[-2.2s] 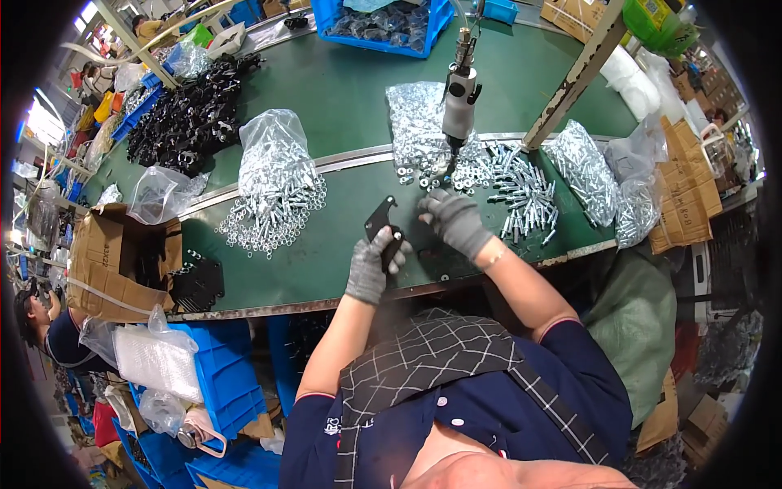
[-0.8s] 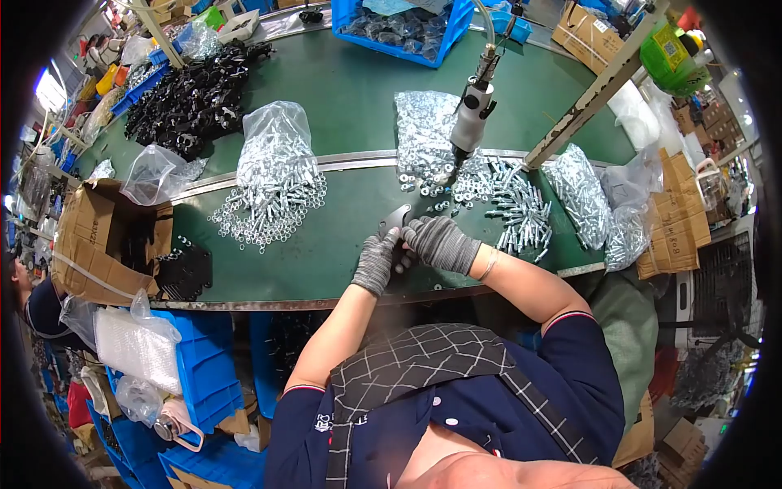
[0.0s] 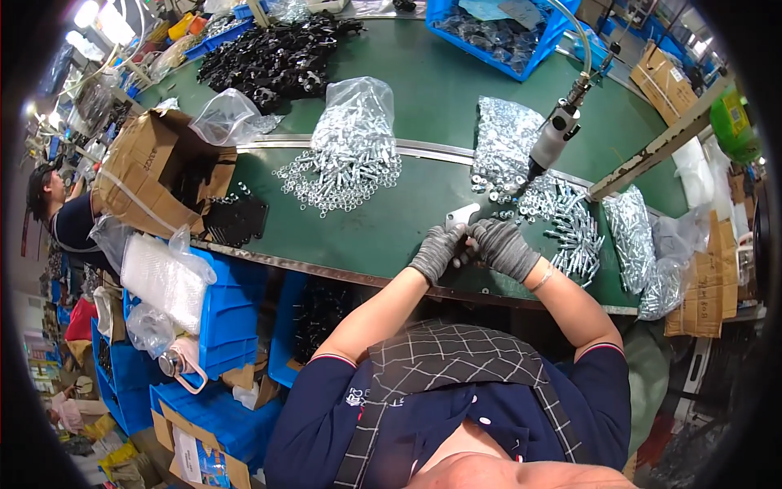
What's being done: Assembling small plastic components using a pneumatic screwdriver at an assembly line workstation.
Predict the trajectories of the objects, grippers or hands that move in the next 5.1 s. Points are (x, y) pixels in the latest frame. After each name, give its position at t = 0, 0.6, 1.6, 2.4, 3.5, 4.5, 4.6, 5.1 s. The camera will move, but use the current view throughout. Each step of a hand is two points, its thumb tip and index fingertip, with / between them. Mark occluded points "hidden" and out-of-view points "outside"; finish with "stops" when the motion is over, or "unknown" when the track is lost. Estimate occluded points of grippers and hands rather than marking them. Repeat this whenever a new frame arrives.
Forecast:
pneumatic screwdriver: (555, 137) (555, 137) (555, 137) (544, 137) (535, 205) (509, 127) stops
black triangular plate: (462, 221) (462, 222) (460, 221) (460, 222) (432, 248) hidden hidden hidden
stack of black plates: (235, 220) (235, 220) (235, 220) (235, 220) (235, 220) (245, 217) (251, 211) (252, 205)
left hand: (464, 225)/(469, 235) (464, 224)/(469, 236) (463, 222)/(466, 235) (463, 224)/(467, 235) (435, 257)/(440, 251) (215, 212)/(206, 210) (225, 206)/(222, 205) (234, 201)/(224, 199)
right hand: (475, 248)/(475, 234) (478, 250)/(471, 236) (468, 245)/(469, 233) (520, 151)/(533, 124) (524, 210)/(542, 172) (303, 249)/(280, 218) (283, 241)/(263, 209) unknown

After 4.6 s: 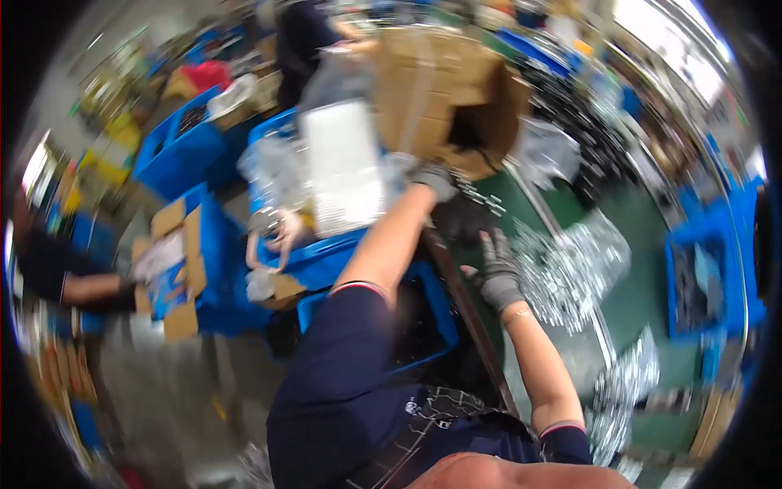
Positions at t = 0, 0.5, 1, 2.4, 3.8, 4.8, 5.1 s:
stack of black plates: (463, 213) (468, 208) (471, 216) (478, 254) (515, 318) (514, 330) (517, 324)
black triangular plate: hidden hidden hidden hidden hidden (535, 344) (540, 364)
left hand: (453, 184)/(446, 177) (459, 188)/(450, 174) (476, 197)/(459, 184) (492, 255)/(472, 214) (516, 328)/(507, 278) (512, 323)/(513, 288) (513, 387)/(517, 383)

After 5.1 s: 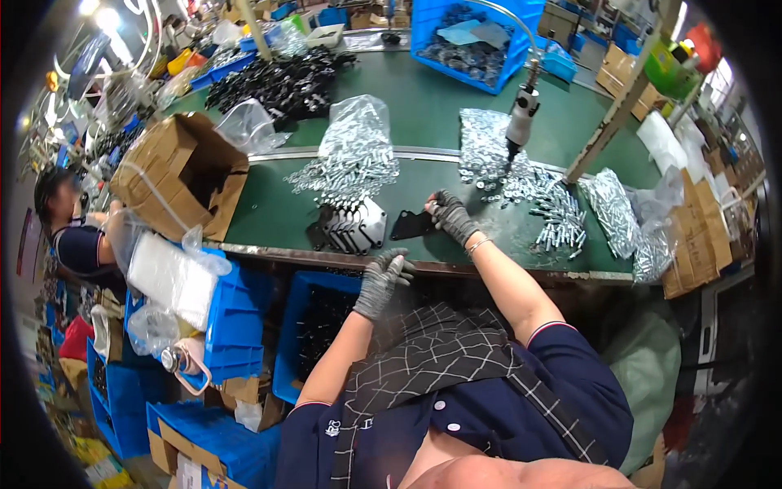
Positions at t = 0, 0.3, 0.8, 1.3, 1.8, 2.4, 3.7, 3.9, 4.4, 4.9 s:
black triangular plate: (413, 225) (433, 239) (455, 222) (447, 216) (446, 221) (446, 226) (457, 209) stops
left hand: (400, 258)/(406, 253) (420, 243)/(442, 255) (459, 225)/(461, 237) (442, 219)/(455, 228) (439, 224)/(448, 227) (438, 232)/(456, 234) (463, 210)/(463, 215) stops
right hand: (426, 205)/(428, 203) (446, 222)/(447, 213) (541, 210)/(540, 204) (477, 235)/(470, 234) (464, 246)/(458, 244) (470, 239)/(466, 240) (475, 223)/(474, 215) (474, 224)/(474, 213) (471, 223)/(472, 213) (523, 122)/(537, 112)

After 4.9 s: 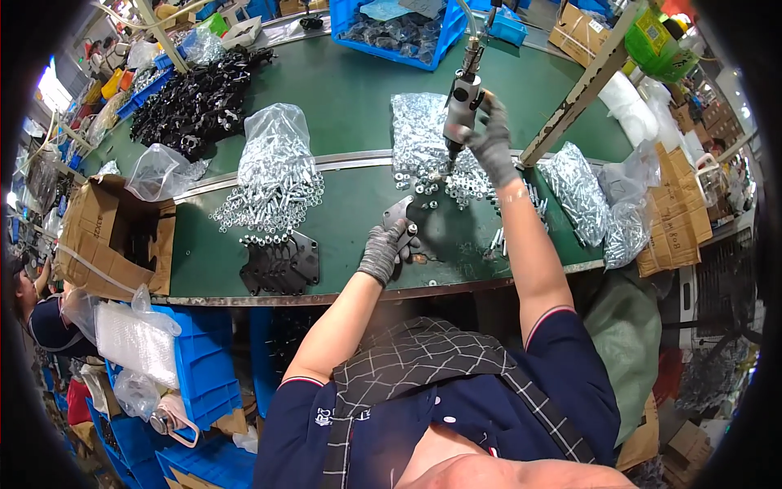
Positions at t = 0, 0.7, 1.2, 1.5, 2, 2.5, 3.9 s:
pneumatic screwdriver: (462, 110) (448, 173) (442, 182) (462, 181) (454, 134) (461, 117) (461, 117)
black triangular plate: (398, 218) (400, 219) (399, 219) (375, 250) hidden hidden hidden
black triangular plate: hidden hidden hidden hidden (303, 242) (307, 230) (384, 245)
left hand: (404, 221)/(410, 229) (406, 221)/(411, 227) (403, 219)/(409, 226) (377, 258)/(380, 261) (316, 256)/(300, 245) (309, 242)/(295, 238) (374, 256)/(393, 256)
right hand: (468, 112)/(485, 99) (418, 191)/(432, 156) (411, 200)/(423, 166) (440, 194)/(453, 157) (455, 167)/(460, 139) (505, 209)/(508, 202) (408, 268)/(407, 261)

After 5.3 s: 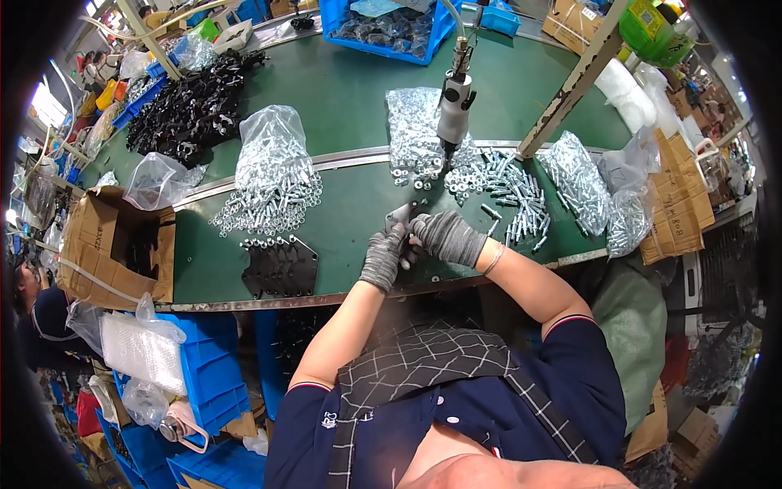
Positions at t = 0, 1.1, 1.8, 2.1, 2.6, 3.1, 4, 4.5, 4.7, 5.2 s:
pneumatic screwdriver: (455, 110) (455, 110) (455, 110) (455, 110) (455, 110) (455, 110) (455, 110) (454, 107) (455, 111) (446, 180)
right hand: (412, 240)/(418, 232) (418, 238)/(416, 229) (418, 235)/(419, 232) (413, 238)/(414, 231) (416, 235)/(417, 230) (419, 240)/(414, 234) (411, 242)/(418, 227) (445, 116)/(453, 88) (447, 122)/(449, 92) (415, 202)/(431, 160)

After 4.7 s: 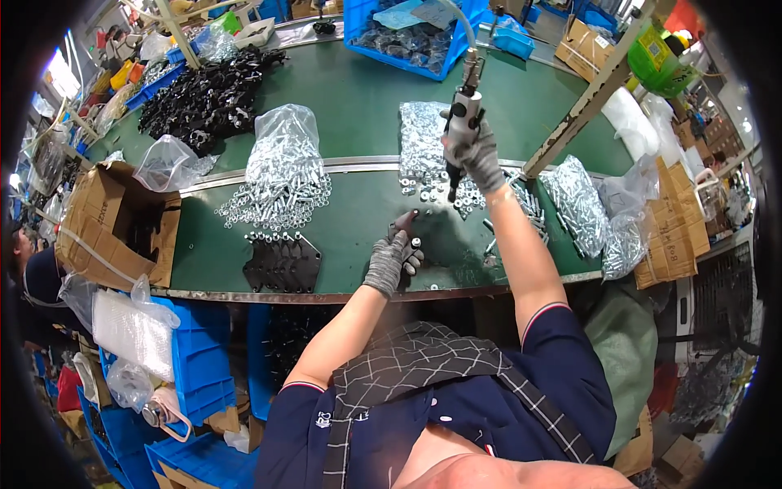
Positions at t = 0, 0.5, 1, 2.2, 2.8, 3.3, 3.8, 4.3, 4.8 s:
pneumatic screwdriver: (462, 127) (450, 191) (442, 197) (464, 122) stops
black triangular plate: hidden hidden hidden (303, 239) (380, 248) (377, 240) (393, 232) (402, 224) (409, 220)
silver bolt: hidden hidden hidden hidden (393, 265) (388, 254) (405, 244) hidden hidden
left hand: (404, 230)/(412, 241) (405, 232)/(411, 242) (401, 232)/(407, 241) (309, 253)/(303, 249) (372, 252)/(389, 258) (370, 247)/(386, 257) (396, 233)/(405, 244) (405, 225)/(412, 236) (412, 226)/(416, 233)
right hand: (454, 136)/(458, 108) (420, 210)/(438, 172) (416, 209)/(433, 175) (465, 220)/(470, 214) (404, 264)/(403, 263) (405, 248)/(404, 248) (423, 196)/(428, 191) (413, 239)/(410, 233) (422, 235)/(418, 231)

